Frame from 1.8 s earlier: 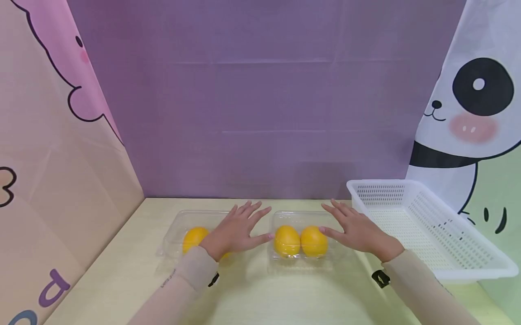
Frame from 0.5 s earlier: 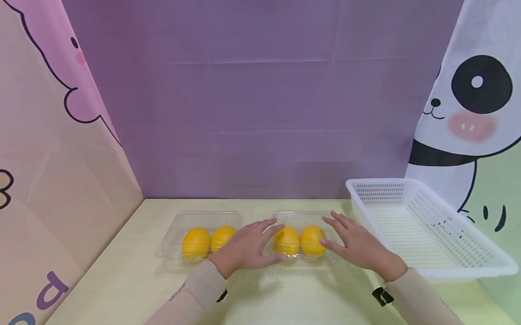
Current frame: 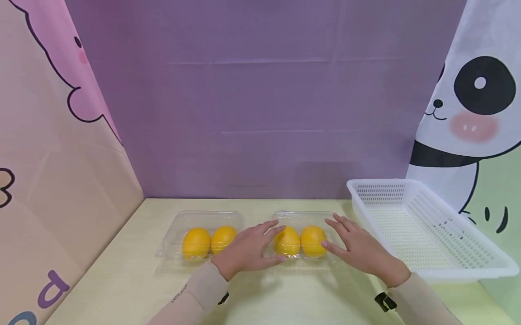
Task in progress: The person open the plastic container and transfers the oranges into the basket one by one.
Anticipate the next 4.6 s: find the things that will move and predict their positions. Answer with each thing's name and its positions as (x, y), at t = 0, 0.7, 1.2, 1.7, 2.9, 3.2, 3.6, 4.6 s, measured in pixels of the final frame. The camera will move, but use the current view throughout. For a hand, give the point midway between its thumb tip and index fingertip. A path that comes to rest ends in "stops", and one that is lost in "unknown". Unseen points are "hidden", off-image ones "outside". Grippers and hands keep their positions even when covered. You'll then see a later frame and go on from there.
right hand: (316, 230) (323, 231) (329, 237) (332, 243) (335, 250) stops

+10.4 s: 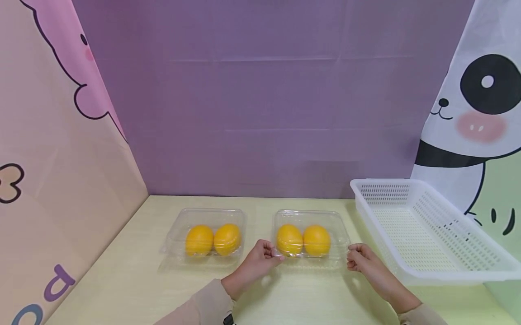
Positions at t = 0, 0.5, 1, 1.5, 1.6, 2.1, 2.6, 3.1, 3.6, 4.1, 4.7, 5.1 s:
left hand: (272, 252) (271, 250) (271, 251) (270, 249) (270, 248) (272, 241) (277, 237) (278, 239) (278, 237) (280, 234) (280, 223) (277, 209)

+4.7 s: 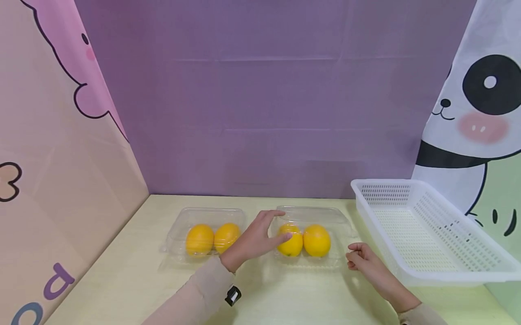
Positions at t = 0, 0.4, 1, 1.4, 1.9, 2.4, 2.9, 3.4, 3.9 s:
clear plastic clamshell container: (311, 236) (311, 235) (310, 232) (310, 229) (310, 228) (310, 225) (309, 223) (308, 221) (307, 218)
left hand: (280, 222) (278, 209) (275, 199) (274, 194) (273, 188) (270, 187) (269, 186) (267, 188) (266, 190)

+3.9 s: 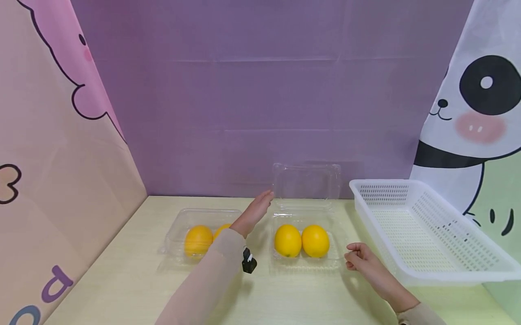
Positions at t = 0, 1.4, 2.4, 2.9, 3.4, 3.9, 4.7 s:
left hand: (265, 190) (267, 202) (265, 230) stops
right hand: (337, 249) (336, 249) (338, 246) (337, 244) (336, 239) (328, 230) (310, 223)

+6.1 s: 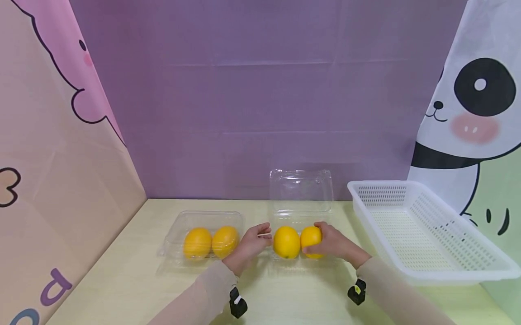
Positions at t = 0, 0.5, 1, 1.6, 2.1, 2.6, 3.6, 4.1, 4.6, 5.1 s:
orange: (313, 242) (314, 242) (314, 241) (314, 234) (316, 229) (321, 218) (333, 205) (345, 196) (356, 190) (367, 187)
right hand: (301, 236) (301, 236) (302, 234) (303, 228) (305, 224) (309, 215) (321, 202) (333, 194) (344, 189) (352, 186)

